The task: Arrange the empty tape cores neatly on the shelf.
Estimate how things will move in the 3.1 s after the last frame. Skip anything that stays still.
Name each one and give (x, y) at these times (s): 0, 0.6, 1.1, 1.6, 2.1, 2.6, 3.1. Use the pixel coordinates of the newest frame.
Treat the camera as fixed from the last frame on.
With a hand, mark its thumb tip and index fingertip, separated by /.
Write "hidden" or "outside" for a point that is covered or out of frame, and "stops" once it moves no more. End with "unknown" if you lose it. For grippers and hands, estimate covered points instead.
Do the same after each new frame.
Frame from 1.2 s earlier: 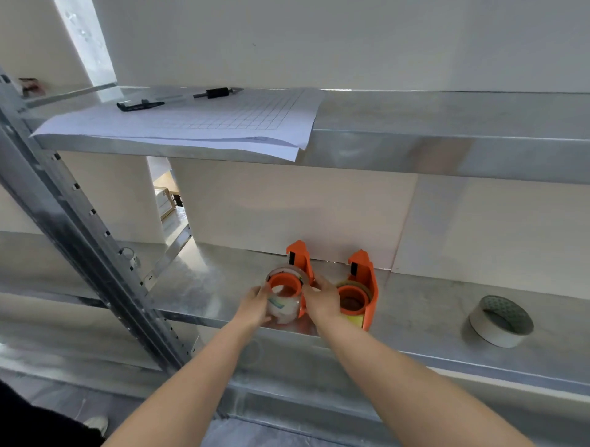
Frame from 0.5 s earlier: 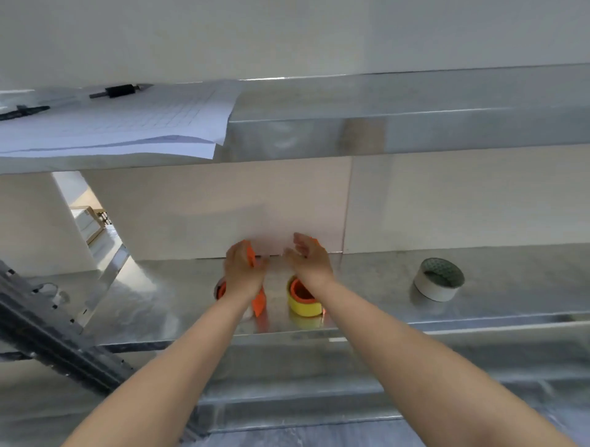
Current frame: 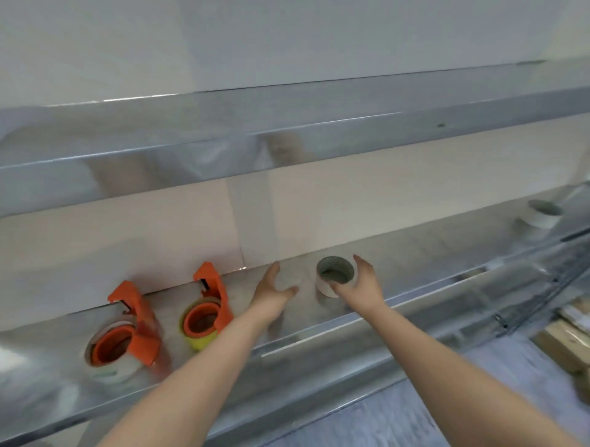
empty tape core with green patterned inside: (335, 276) (335, 275) (393, 278) (514, 274) outside outside outside
left hand: (298, 285)/(277, 262) (337, 290)/(326, 272) (391, 292)/(376, 272) (513, 288)/(489, 266) outside/(565, 258) outside/(586, 213) outside/(586, 203)
right hand: (330, 282)/(354, 256) (333, 288)/(345, 270) (385, 290)/(401, 276) (509, 289)/(527, 272) (587, 276)/outside outside outside

